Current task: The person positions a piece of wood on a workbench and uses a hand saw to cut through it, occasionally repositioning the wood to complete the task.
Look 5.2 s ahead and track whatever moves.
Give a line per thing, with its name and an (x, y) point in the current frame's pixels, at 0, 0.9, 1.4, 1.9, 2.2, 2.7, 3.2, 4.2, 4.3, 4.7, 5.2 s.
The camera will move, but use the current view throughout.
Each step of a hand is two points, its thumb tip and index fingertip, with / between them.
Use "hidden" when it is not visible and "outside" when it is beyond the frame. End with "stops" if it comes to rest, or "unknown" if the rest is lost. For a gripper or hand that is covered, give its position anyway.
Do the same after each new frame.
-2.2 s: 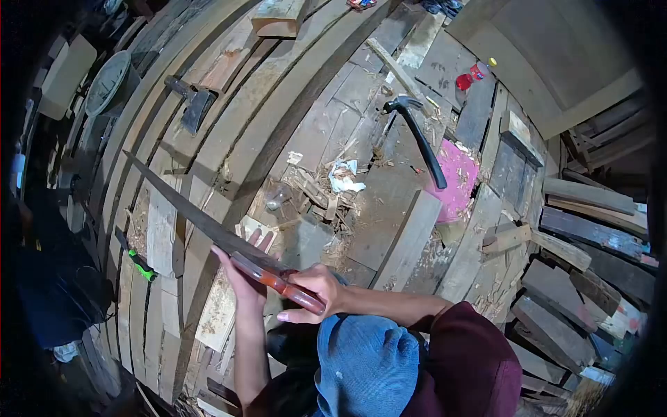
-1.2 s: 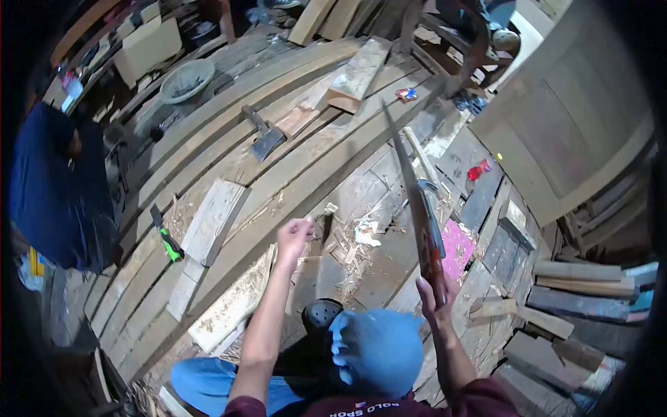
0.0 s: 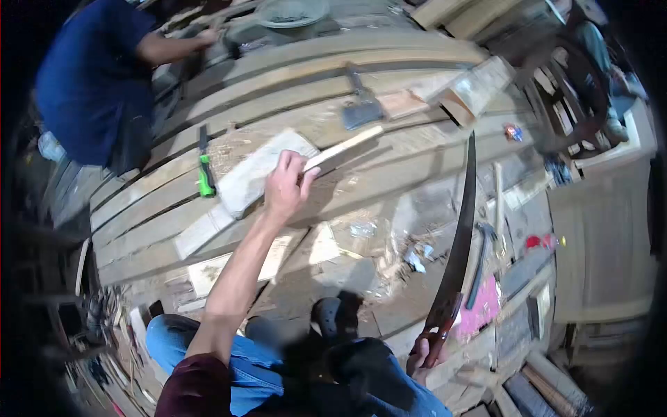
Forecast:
hand saw with red-brown handle: (456, 261) (326, 221) (321, 201) (295, 194) (300, 193) (297, 195) (301, 195) (300, 202) (300, 200) stops
thin wooden board: (327, 160) (204, 153) (244, 161) (253, 155) (253, 156) (256, 156) (254, 155) (264, 175) (264, 175) (262, 172) (261, 168)
left hand: (317, 173)/(307, 162) (198, 168)/(189, 164) (247, 173)/(234, 164) (245, 170)/(237, 159) (254, 171)/(239, 158) (257, 171)/(239, 157) (258, 173)/(240, 159) (277, 196)/(251, 157) (277, 197)/(250, 155) (268, 194)/(250, 152) (265, 187)/(247, 153)
right hand: (426, 336)/(425, 339) (355, 353)/(357, 325) (348, 330)/(345, 309) (330, 316)/(333, 296) (340, 319)/(344, 304) (334, 315)/(334, 302) (352, 316)/(350, 305) (342, 279)/(344, 300) (343, 276)/(343, 298) (345, 279)/(347, 304) (332, 283)/(336, 306)

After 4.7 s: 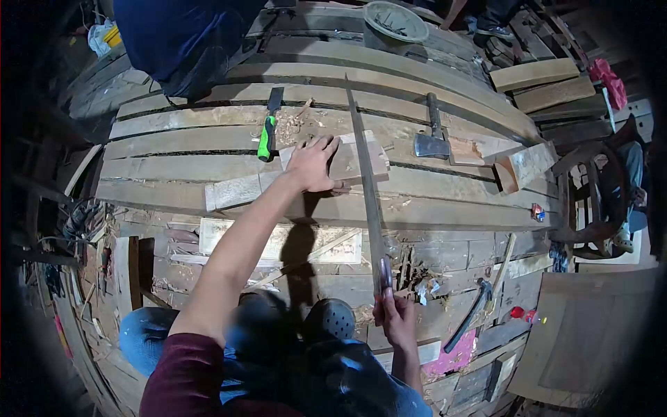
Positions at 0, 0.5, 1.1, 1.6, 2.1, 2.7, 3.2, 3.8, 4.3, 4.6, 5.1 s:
hand saw with red-brown handle: (372, 203) (367, 200) (367, 197) (370, 193) (371, 206) (367, 188) (370, 193) (375, 203) (372, 210) (372, 212) (418, 253)
left hand: (336, 184)/(334, 137) (336, 177)/(329, 136) (343, 182)/(330, 133) (336, 181)/(331, 134) (333, 183)/(333, 132) (332, 182)/(334, 133) (333, 183)/(334, 133) (333, 181)/(333, 131) (333, 181)/(334, 131) (334, 181)/(333, 132) (321, 163)/(325, 135)
right hand: (388, 290)/(377, 313) (372, 289)/(363, 311) (373, 280)/(366, 304) (382, 276)/(378, 299) (386, 292)/(380, 315) (377, 270)/(371, 295) (385, 284)/(377, 307) (390, 288)/(382, 306) (387, 299)/(378, 320) (381, 302)/(374, 320) (405, 311)/(405, 326)

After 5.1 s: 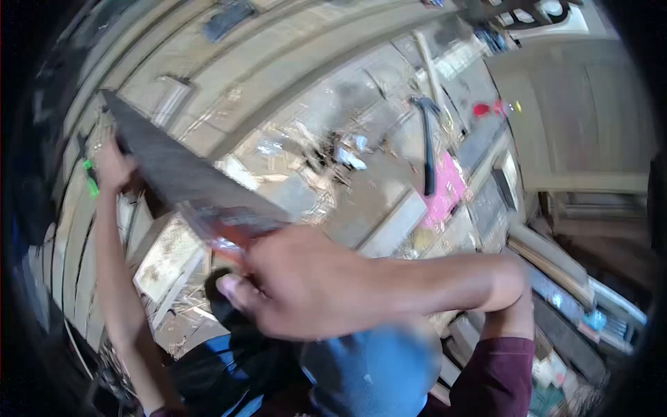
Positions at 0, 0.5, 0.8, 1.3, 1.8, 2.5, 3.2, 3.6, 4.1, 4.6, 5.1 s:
hand saw with red-brown handle: (188, 186) (217, 192) (211, 192) (233, 192) (183, 150) (194, 153) (182, 147) (169, 142) (158, 131) (168, 138) (152, 129)
thin wooden board: (151, 130) (152, 111) (148, 107) (137, 133) (127, 134) stops
left hand: (132, 152)/(117, 128) (137, 148)/(119, 119) (134, 151)/(113, 118) (144, 154)/(114, 117) (140, 160)/(108, 124) stops
right hand: (230, 287)/(270, 288) (296, 344)/(304, 331) (288, 322)/(292, 302) (274, 226)/(299, 255) (273, 230)/(294, 256) (285, 242)/(303, 265) (267, 232)/(285, 256) (254, 219)/(275, 250) (238, 204)/(258, 230) (246, 222)/(260, 239) (223, 206)/(241, 228)

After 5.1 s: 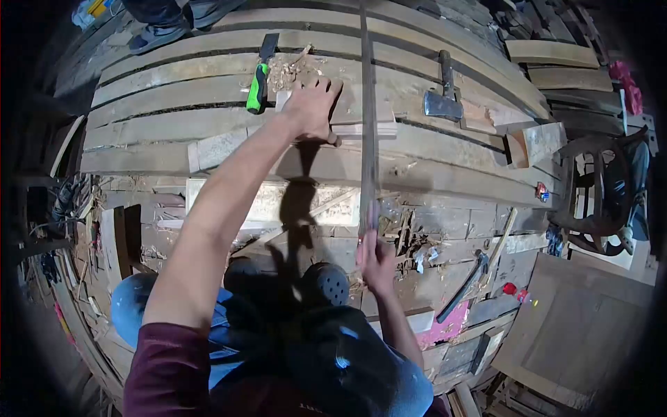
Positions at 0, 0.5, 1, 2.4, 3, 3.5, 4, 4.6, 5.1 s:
hand saw with red-brown handle: (369, 133) (368, 128) (369, 144) (371, 136) (370, 131) (370, 137) (370, 149) (369, 157) (370, 123)
right hand: (369, 233)/(360, 254) (364, 227)/(359, 252) (365, 245)/(361, 267) (372, 226)/(365, 253) (369, 210)/(361, 239) (373, 220)/(362, 253) (372, 243)/(358, 273) (375, 259)/(355, 287) (372, 220)/(362, 254)

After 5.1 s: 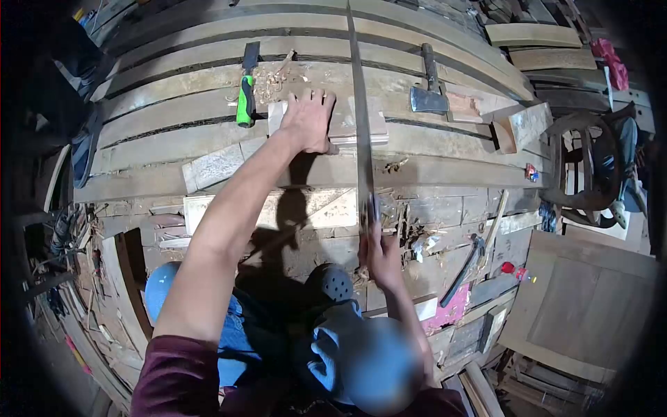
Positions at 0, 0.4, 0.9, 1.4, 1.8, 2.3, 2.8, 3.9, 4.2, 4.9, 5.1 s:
hand saw with red-brown handle: (363, 130) (363, 122) (363, 148) (361, 122) (361, 130) (360, 150) (362, 143) (372, 167) (375, 148) stops
left hand: (333, 146)/(328, 98) (329, 144)/(328, 98) (332, 146)/(327, 95) (330, 144)/(327, 96) (332, 148)/(328, 98) (331, 148)/(328, 96) (330, 150)/(328, 97) (343, 145)/(328, 108) (334, 124)/(333, 112) (327, 111)/(332, 107) (328, 107)/(329, 104)
right hand: (373, 224)/(366, 256) (374, 214)/(362, 245) (375, 244)/(362, 272) (365, 207)/(356, 238) (364, 217)/(355, 247) (357, 245)/(351, 269) (360, 236)/(350, 262) (395, 247)/(376, 279) (394, 237)/(378, 269) (383, 246)/(369, 274) (387, 248)/(373, 278)

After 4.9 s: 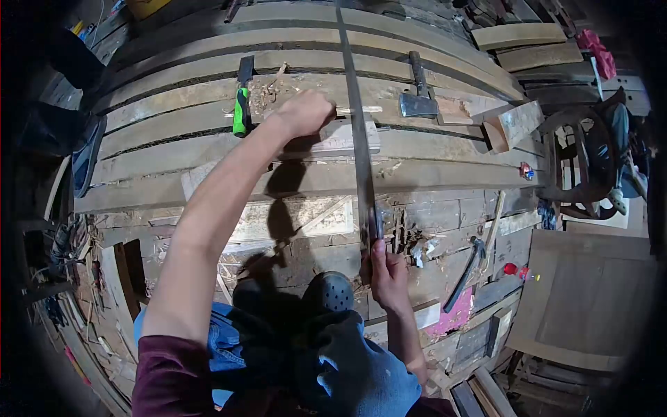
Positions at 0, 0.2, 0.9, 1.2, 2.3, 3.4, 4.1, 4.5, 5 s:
hand saw with red-brown handle: (361, 146) (362, 149) (364, 156) (367, 169) (367, 186) (356, 132) (358, 129) (360, 145) (365, 152)
right hand: (378, 243)/(366, 274) (382, 246)/(371, 277) (383, 254)/(372, 285) (386, 271)/(376, 299) (385, 287)/(376, 312) (372, 237)/(357, 266) (373, 230)/(361, 259) (372, 244)/(362, 270) (386, 260)/(374, 289)

